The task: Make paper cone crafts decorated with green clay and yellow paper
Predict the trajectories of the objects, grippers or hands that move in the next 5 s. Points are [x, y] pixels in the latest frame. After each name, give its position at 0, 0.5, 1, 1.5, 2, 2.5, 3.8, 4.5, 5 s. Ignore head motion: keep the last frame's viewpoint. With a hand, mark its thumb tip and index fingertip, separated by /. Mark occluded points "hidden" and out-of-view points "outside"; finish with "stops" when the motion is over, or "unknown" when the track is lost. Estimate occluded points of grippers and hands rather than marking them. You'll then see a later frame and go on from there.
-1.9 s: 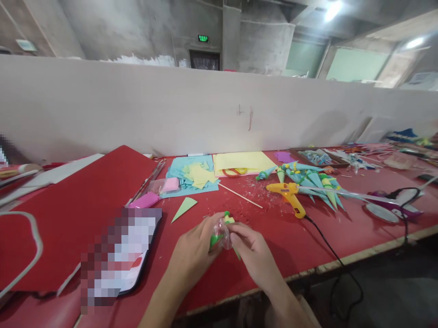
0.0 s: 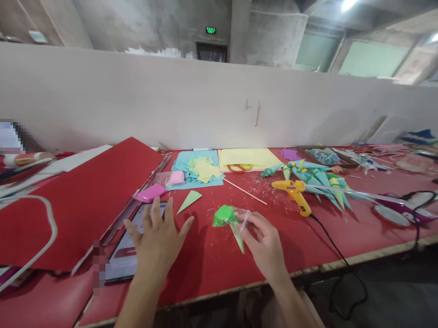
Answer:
clear plastic bag of green clay: [229, 217] [231, 228] [224, 233] [225, 234] [199, 217] [189, 213] stops
paper cone with yellow top and green clay trim: [237, 234] [237, 234] [237, 234] [237, 234] [237, 234] [234, 226] [233, 225] [234, 229] [233, 229]
left hand: [188, 218]/[172, 201] [218, 237]/[230, 209] [218, 235]/[229, 205] [220, 234]/[229, 206] [197, 227]/[195, 200] [235, 230]/[224, 209] [239, 233]/[238, 226] [243, 232]/[241, 225] [243, 234]/[239, 224]
right hand: [237, 227]/[232, 220] [228, 233]/[223, 225] [225, 238]/[216, 233] [226, 238]/[217, 235] [249, 216]/[244, 211] [249, 216]/[246, 212] [249, 219]/[245, 219] [241, 226]/[235, 221] [242, 226]/[238, 224]

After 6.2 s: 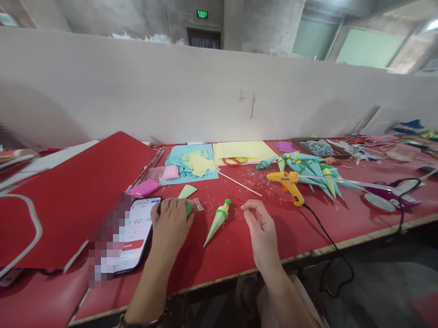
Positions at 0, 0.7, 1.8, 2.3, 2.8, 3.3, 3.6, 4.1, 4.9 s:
clear plastic bag of green clay: [190, 208] [212, 218] [213, 218] [199, 200] [186, 208] stops
paper cone with yellow top and green clay trim: [218, 221] [218, 221] [218, 221] [218, 221] [216, 212] [220, 212] [217, 213] [218, 215] [227, 222]
left hand: [188, 211]/[186, 205] [218, 222]/[215, 213] [215, 220]/[216, 208] [211, 213]/[202, 199] [218, 215]/[212, 202] [226, 214]/[223, 203] [227, 216]/[226, 217] [227, 216]/[219, 202] [237, 228]/[232, 210]
right hand: [246, 211]/[242, 211] [232, 217]/[225, 214] [249, 206]/[245, 208] [239, 215]/[239, 216] [244, 209]/[237, 207] [244, 208]/[244, 203] [247, 207]/[242, 205] [251, 206]/[248, 206] [234, 218]/[231, 216]

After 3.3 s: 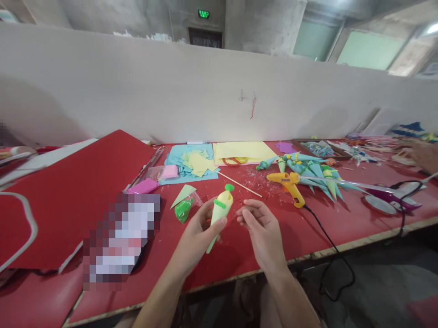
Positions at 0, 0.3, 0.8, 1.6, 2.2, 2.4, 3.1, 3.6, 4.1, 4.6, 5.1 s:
clear plastic bag of green clay: [185, 209] [185, 209] [185, 209] [185, 209] [185, 209] [185, 209] [185, 209] [191, 206] [213, 218] [217, 213] [214, 217]
paper cone with yellow top and green clay trim: [220, 213] [217, 213] [217, 216] [227, 223] [227, 223] [226, 224] [220, 224] [213, 236] stops
left hand: [226, 215]/[223, 204] [227, 217]/[225, 218] [227, 217]/[219, 202] [236, 229]/[232, 211] [236, 230]/[231, 209] [236, 232]/[231, 208] [224, 230]/[214, 208] [193, 209]/[189, 194] [215, 221]/[215, 219] [194, 219]/[178, 196] [208, 207]/[213, 200]
right hand: [244, 209]/[244, 204] [248, 207]/[242, 206] [252, 207]/[248, 207] [234, 219]/[231, 217] [236, 218]/[231, 215] [236, 217]/[233, 217] [243, 211]/[238, 211] [239, 214]/[234, 216] [232, 221]/[225, 218] [238, 214]/[230, 210] [233, 217]/[224, 213]

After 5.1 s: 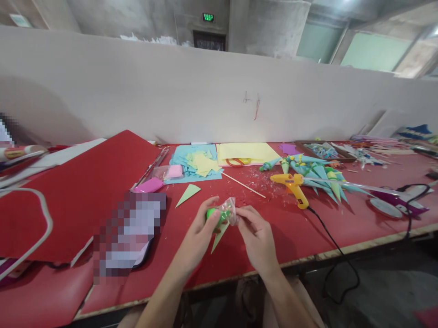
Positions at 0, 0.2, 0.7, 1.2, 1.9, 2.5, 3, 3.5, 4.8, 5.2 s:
clear plastic bag of green clay: [220, 215] [217, 217] [219, 223] [204, 212] [198, 203] stops
paper cone with yellow top and green clay trim: [220, 233] [220, 233] [220, 233] [220, 233] [225, 218] [224, 214] [228, 216] [233, 221] [233, 220] [220, 219]
left hand: [214, 206]/[218, 199] [223, 214]/[223, 210] [227, 221]/[225, 228] [208, 204]/[206, 216] [224, 220]/[217, 204] [227, 214]/[221, 198] [233, 221]/[225, 199] [241, 229]/[233, 204] [238, 229]/[233, 203] [221, 216]/[214, 203]
right hand: [238, 216]/[229, 212] [232, 222]/[225, 215] [228, 227]/[221, 220] [247, 211]/[242, 212] [246, 209]/[242, 204] [251, 206]/[246, 204] [251, 207]/[247, 207] [247, 213]/[245, 212] [245, 215]/[241, 213] [249, 211]/[245, 208]

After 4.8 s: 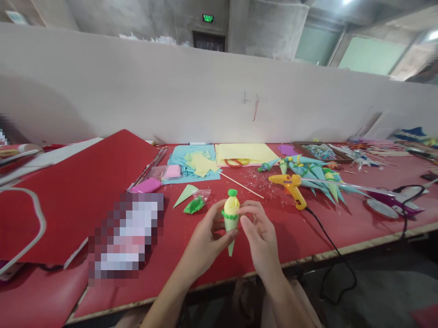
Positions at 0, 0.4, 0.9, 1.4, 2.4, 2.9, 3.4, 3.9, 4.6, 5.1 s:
clear plastic bag of green clay: [196, 203] [196, 203] [206, 200] [224, 220] [225, 228] [221, 216] [200, 202] [198, 207] stops
paper cone with yellow top and green clay trim: [231, 220] [219, 220] [216, 227] [216, 227] [216, 227] [216, 227] [216, 227] [218, 218] [227, 218] [237, 218]
left hand: [237, 229]/[231, 204] [219, 216]/[212, 203] [203, 207]/[206, 196] [210, 223]/[217, 225] [221, 224]/[227, 222] [210, 217]/[215, 215] [208, 213]/[210, 202] [216, 224]/[210, 205] [230, 223]/[223, 203] [238, 227]/[234, 211]
right hand: [244, 215]/[239, 214] [247, 212]/[243, 209] [245, 214]/[240, 212] [236, 219]/[227, 214] [228, 228]/[222, 224] [252, 210]/[250, 211] [243, 214]/[240, 212] [247, 209]/[236, 214] [242, 214]/[241, 214] [243, 215]/[239, 213]

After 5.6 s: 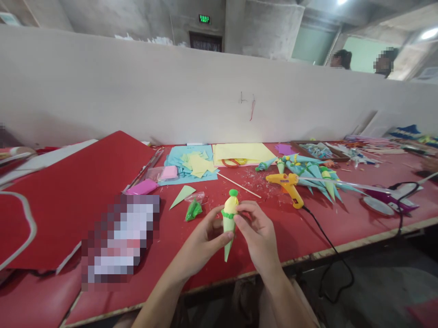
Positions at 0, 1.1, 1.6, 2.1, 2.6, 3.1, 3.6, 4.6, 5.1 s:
clear plastic bag of green clay: [194, 209] [194, 209] [192, 206] [198, 208] [209, 216] [210, 221] [223, 206] [211, 216] [192, 202]
paper cone with yellow top and green clay trim: [229, 220] [223, 212] stops
left hand: [235, 231]/[233, 207] [214, 224]/[210, 202] [197, 208]/[188, 201] [193, 215]/[197, 198] [213, 221]/[215, 207] [218, 224]/[221, 228] [178, 208]/[167, 189] [215, 213]/[214, 220] [189, 205]/[176, 193]
right hand: [236, 216]/[234, 212] [246, 208]/[245, 205] [246, 209]/[247, 207] [243, 211]/[240, 213] [234, 221]/[229, 212] [235, 217]/[221, 217] [239, 212]/[233, 210] [231, 220]/[228, 223] [248, 205]/[244, 205]

